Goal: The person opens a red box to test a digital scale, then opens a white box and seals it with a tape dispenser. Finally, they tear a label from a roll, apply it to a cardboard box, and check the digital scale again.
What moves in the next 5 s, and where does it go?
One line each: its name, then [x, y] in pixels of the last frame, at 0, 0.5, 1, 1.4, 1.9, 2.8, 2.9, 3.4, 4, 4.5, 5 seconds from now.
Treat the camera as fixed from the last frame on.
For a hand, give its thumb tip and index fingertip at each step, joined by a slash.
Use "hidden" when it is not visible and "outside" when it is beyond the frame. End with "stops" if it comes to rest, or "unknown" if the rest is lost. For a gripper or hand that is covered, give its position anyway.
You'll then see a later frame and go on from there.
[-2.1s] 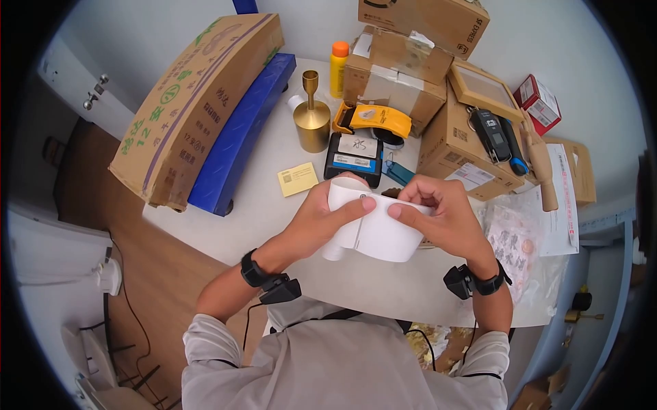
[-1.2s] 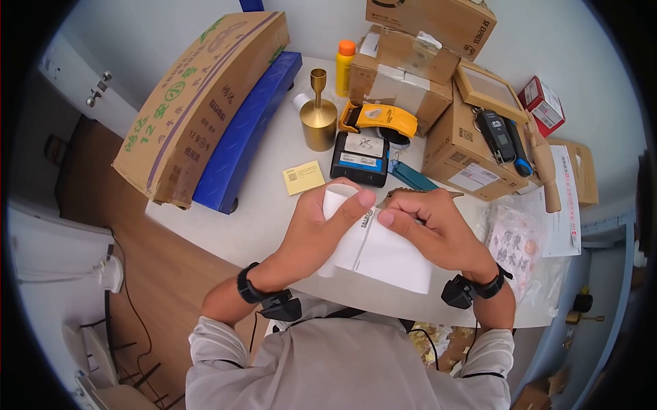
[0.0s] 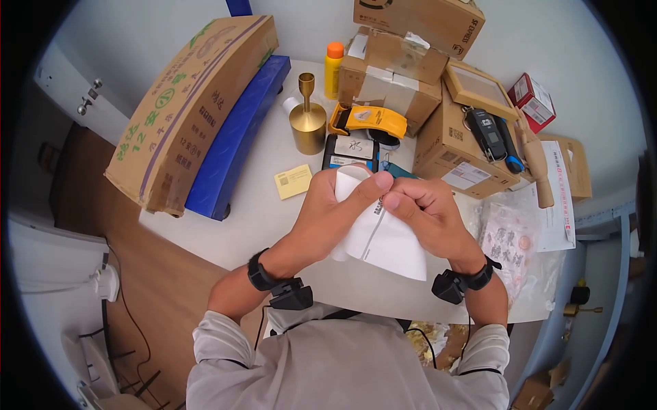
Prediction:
white label roll: [347, 205] [324, 192] [321, 216] [317, 210] [321, 208] [321, 236] [324, 233] [319, 185] [300, 185] [289, 153] [281, 127]
white adhesive label: [396, 244] [383, 230] [365, 234] [354, 237] [355, 231] [381, 258] [382, 256] [426, 196] [439, 198] [473, 197] [478, 193]
left hand: [385, 170]/[382, 196] [358, 191]/[346, 187] [334, 233]/[329, 206] [335, 226]/[337, 186] [331, 222]/[337, 193] [359, 213]/[357, 214] [350, 198]/[348, 202] [336, 179]/[326, 165] [316, 191]/[301, 174] [288, 131]/[280, 109] [366, 208]/[368, 152]
right hand: [383, 198]/[383, 215] [368, 217]/[377, 214] [354, 235]/[361, 229] [360, 227]/[365, 222] [356, 222]/[364, 218] [369, 219]/[374, 226] [375, 208]/[378, 219] [452, 157]/[439, 170] [464, 161]/[450, 174] [495, 162]/[479, 170] [486, 173]/[474, 180]

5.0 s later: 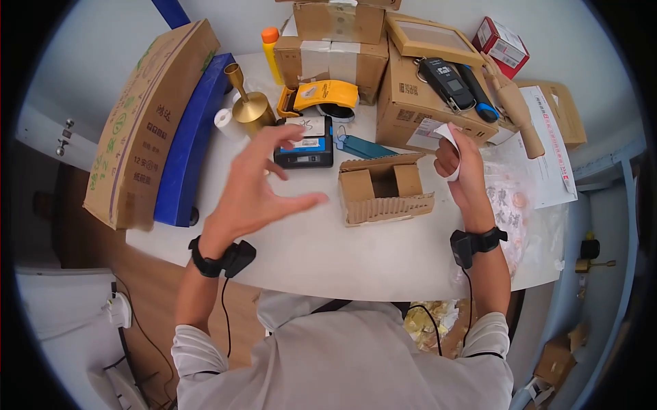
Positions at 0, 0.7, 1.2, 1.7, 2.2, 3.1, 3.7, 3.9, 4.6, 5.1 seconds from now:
white adhesive label: [449, 151] [424, 176] [418, 181] [412, 180] [422, 175] [420, 195] [451, 171] [474, 197] [344, 247] [342, 245]
small open cardboard box: [384, 191] [370, 194] [368, 218] [365, 219] [368, 183] [323, 174] [376, 177] [376, 170] stops
left hand: [310, 188]/[299, 128] [345, 186]/[340, 152] [344, 202]/[347, 181] [345, 200]/[348, 179] [335, 206]/[339, 150] [291, 158]/[320, 153] [348, 210]/[347, 158] [332, 193]/[321, 147] [340, 223]/[337, 229] [339, 220]/[339, 228]
right hand: [453, 126]/[441, 136] [403, 157]/[393, 159] [395, 154]/[388, 163] [394, 149]/[387, 160] [411, 135]/[397, 153] [404, 154]/[397, 162] [449, 139]/[446, 135] [474, 166]/[464, 153] [350, 229]/[352, 214] [349, 236]/[349, 218]

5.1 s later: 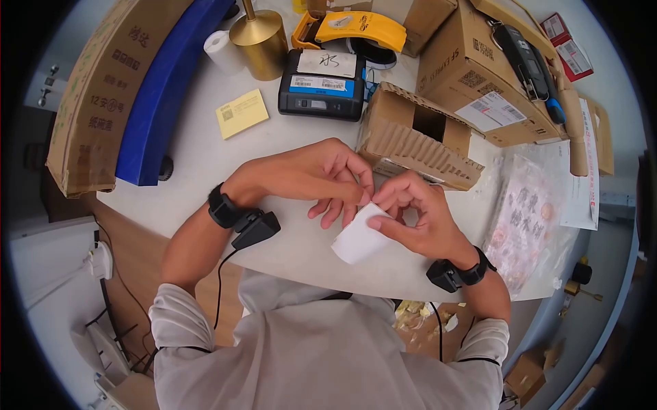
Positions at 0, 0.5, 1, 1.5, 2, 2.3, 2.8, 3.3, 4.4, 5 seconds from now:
white adhesive label: [360, 235] [354, 235] [351, 236] [353, 241] [352, 243] [351, 237] [372, 214] [370, 213] [372, 214] [369, 201]
left hand: [363, 200]/[359, 210] [356, 203]/[362, 212] [362, 206]/[361, 217] [364, 206]/[361, 218] [365, 209]/[362, 220] [366, 209]/[362, 221] [361, 209]/[361, 219] [365, 210]/[363, 219] [365, 209]/[364, 221] [322, 187]/[323, 191]
right hand: [372, 223]/[375, 199] [368, 223]/[375, 198] [368, 224]/[376, 199] [367, 228]/[376, 198] [367, 228]/[375, 202] [366, 225]/[375, 203] [368, 217]/[377, 200] [371, 217]/[372, 205] [373, 216]/[376, 211] [397, 228]/[405, 229]

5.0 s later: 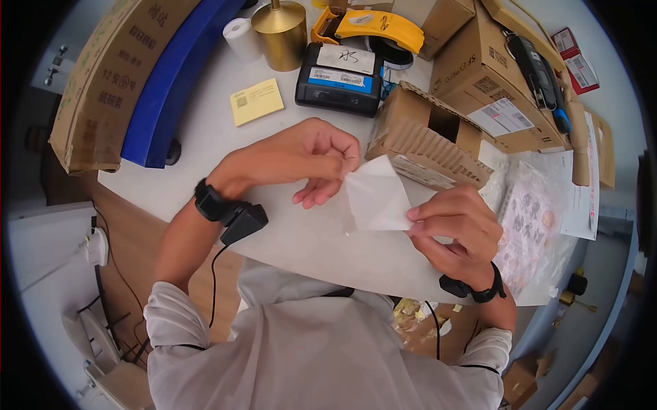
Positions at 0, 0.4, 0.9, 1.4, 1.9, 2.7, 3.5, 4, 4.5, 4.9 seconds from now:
white adhesive label: [384, 195] [471, 215] [438, 233] [395, 226] [396, 216] [410, 181] [423, 162] [433, 154] stops
translucent label backing paper: [361, 198] [333, 188] [309, 190] hidden hidden hidden hidden hidden hidden hidden
small open cardboard box: [430, 138] [430, 138] [430, 138] [430, 138] [430, 138] [430, 138] [430, 138] [430, 138] [430, 138] [440, 127]
left hand: [337, 178]/[338, 182] [279, 169]/[281, 171] [318, 164]/[305, 151] [369, 234]/[369, 217] [373, 215]/[375, 194] [383, 175]/[372, 164] [395, 147]/[377, 142] [407, 135]/[390, 130] [402, 134]/[375, 130] [390, 153]/[381, 128]
right hand: [409, 224]/[419, 224] [482, 243]/[504, 245] [449, 249]/[468, 234] [424, 245]/[431, 224] [415, 236]/[425, 226] [426, 199]/[439, 204] [440, 177]/[453, 186] [449, 164]/[462, 179] [453, 170]/[484, 186] [453, 177]/[482, 184]

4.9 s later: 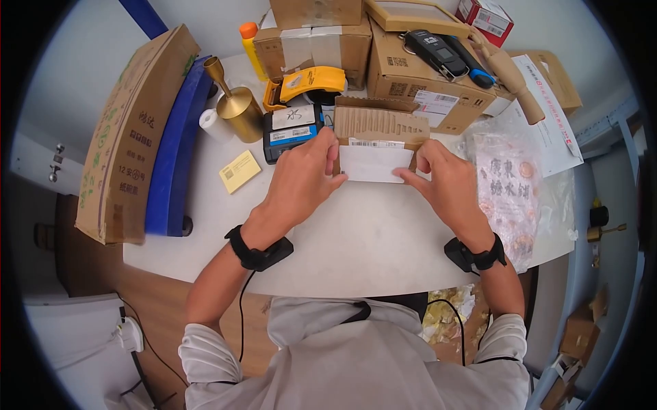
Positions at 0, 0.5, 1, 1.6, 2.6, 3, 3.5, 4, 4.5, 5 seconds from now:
white adhesive label: [375, 164] [375, 185] [370, 183] [364, 181] [379, 194] [378, 192] [372, 170] [370, 162] stops
translucent label backing paper: hidden [286, 216] [457, 359] hidden hidden hidden hidden hidden hidden hidden
small open cardboard box: [379, 139] [378, 158] [373, 147] [371, 154] [380, 190] [380, 185] [374, 162] [371, 156] [367, 154] [368, 160]
left hand: [344, 176]/[326, 159] [296, 218]/[288, 188] [456, 266]/[473, 179] [340, 187]/[349, 133] [356, 172]/[359, 146] [354, 176]/[349, 133] [356, 194]/[333, 130] [354, 184]/[331, 123] [353, 185]/[336, 126] [354, 188]/[338, 127]
right hand: [402, 173]/[426, 167] [404, 163]/[429, 149] [447, 131]/[429, 138] [390, 190]/[399, 120] [397, 188]/[373, 133] [395, 185]/[379, 140] [390, 175]/[386, 118] [391, 187]/[401, 103] [391, 200]/[390, 108] [387, 157]/[383, 114]

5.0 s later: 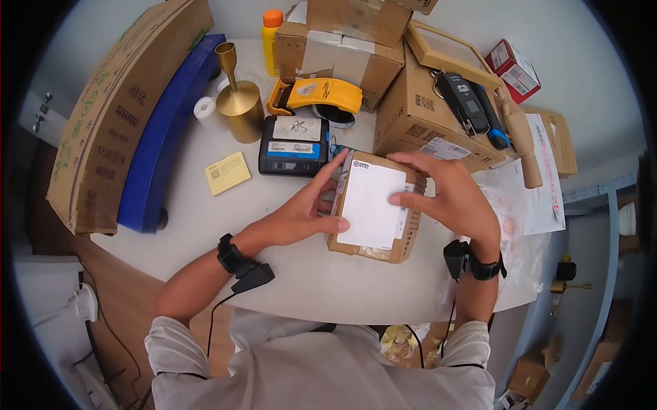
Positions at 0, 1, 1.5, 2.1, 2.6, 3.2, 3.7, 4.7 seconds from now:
white adhesive label: [371, 204] [374, 212] [374, 210] [375, 211] [375, 209] [373, 209] [347, 182] hidden
small open cardboard box: [376, 206] [379, 213] [380, 213] [383, 214] [383, 212] [380, 212] [364, 217] [365, 203]
left hand: [350, 225]/[344, 152] [353, 235]/[347, 156] [351, 232]/[346, 155] [353, 233]/[346, 154] [353, 231]/[346, 154] [349, 226]/[346, 154] [313, 166]/[345, 187] [332, 206]/[328, 160]
right hand: [392, 203]/[397, 155] [380, 167]/[390, 160] [396, 173]/[396, 159] [416, 179]/[416, 161] [409, 194]/[413, 159] [413, 189]/[414, 165] [411, 200]/[405, 163] [386, 189]/[399, 180]

